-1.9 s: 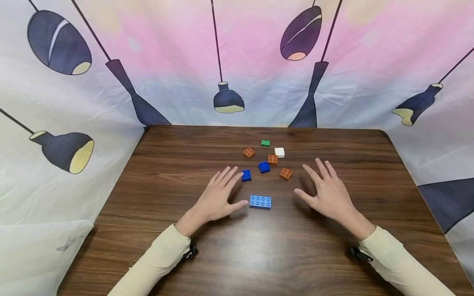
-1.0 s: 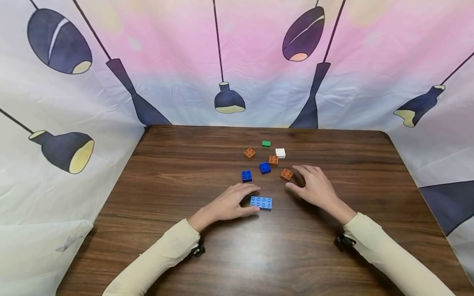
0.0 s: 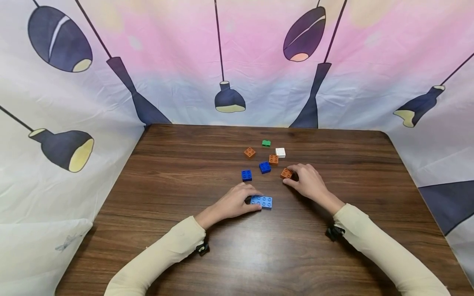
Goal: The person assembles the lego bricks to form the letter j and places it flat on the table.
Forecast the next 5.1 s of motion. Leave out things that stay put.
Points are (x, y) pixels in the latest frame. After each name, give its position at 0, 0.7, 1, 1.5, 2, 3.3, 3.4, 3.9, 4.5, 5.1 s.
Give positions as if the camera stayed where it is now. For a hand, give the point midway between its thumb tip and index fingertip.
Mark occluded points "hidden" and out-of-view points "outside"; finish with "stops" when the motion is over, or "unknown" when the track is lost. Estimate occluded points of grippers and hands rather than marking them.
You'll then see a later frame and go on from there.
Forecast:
light blue 2x4 lego brick: (261, 201) (265, 194) stops
orange 2x2 lego brick: (287, 173) (288, 174) (289, 175) (285, 179) (280, 185) (276, 190) stops
left hand: (257, 202) (260, 194) stops
right hand: (280, 174) (282, 175) (283, 175) (278, 179) (273, 185) (269, 191) (269, 191) (269, 191) (268, 192) (266, 193)

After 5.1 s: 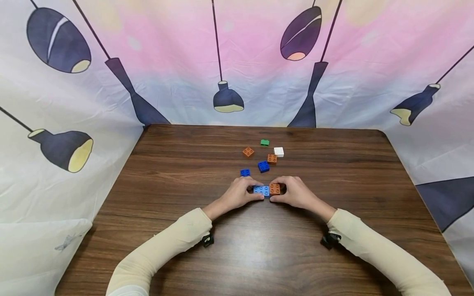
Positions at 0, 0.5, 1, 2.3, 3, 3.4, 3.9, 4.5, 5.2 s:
dark blue 2x2 lego brick: (245, 173) (245, 173) (245, 173) (244, 174) (248, 175) (251, 184) (252, 188) stops
left hand: (258, 192) (257, 190) (246, 177) (239, 174) (244, 176) (248, 185) (249, 189) stops

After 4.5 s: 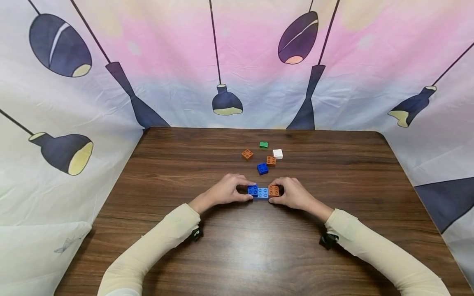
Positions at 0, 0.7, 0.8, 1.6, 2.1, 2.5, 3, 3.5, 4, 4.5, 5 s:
left hand: (249, 191) (249, 192) (249, 192) (256, 192) (264, 193) stops
right hand: (264, 195) (264, 195) (264, 195) (264, 191) (273, 174) (274, 167) (270, 163) (267, 161) (266, 161) (267, 163) (271, 161)

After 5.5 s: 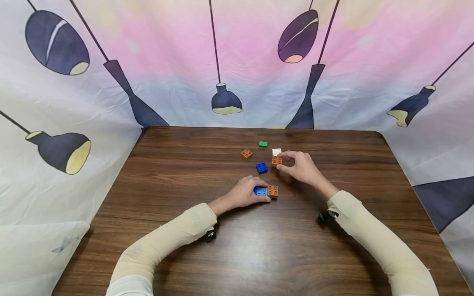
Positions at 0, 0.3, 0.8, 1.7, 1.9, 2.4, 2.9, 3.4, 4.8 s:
orange 2x2 lego brick: (277, 161) (278, 163) (276, 169) (274, 183) (274, 185) stops
right hand: (272, 160) (272, 163) (271, 170) (269, 184) (268, 185) (267, 187) stops

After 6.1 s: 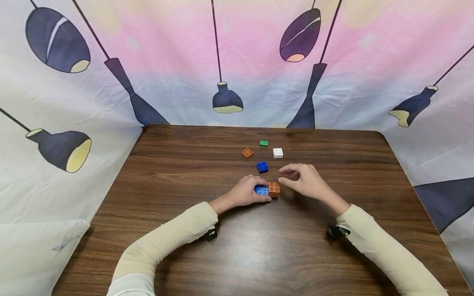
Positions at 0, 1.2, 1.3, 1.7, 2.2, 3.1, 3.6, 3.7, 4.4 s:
dark blue 2x2 lego brick: (262, 167) (262, 167) (262, 167) (262, 167) (265, 166) (275, 164) (274, 168) (274, 170) (276, 179)
right hand: (273, 176) (259, 165) (258, 165) (256, 167) (259, 166) (268, 164) (267, 169) (267, 171) (268, 181)

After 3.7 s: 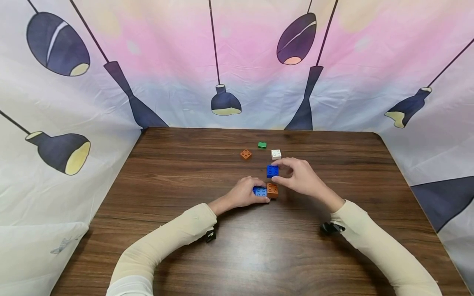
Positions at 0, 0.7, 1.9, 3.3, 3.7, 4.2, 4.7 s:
dark blue 2x2 lego brick: (273, 171) (274, 180) (273, 184) stops
right hand: (266, 172) (266, 182) (266, 186) stops

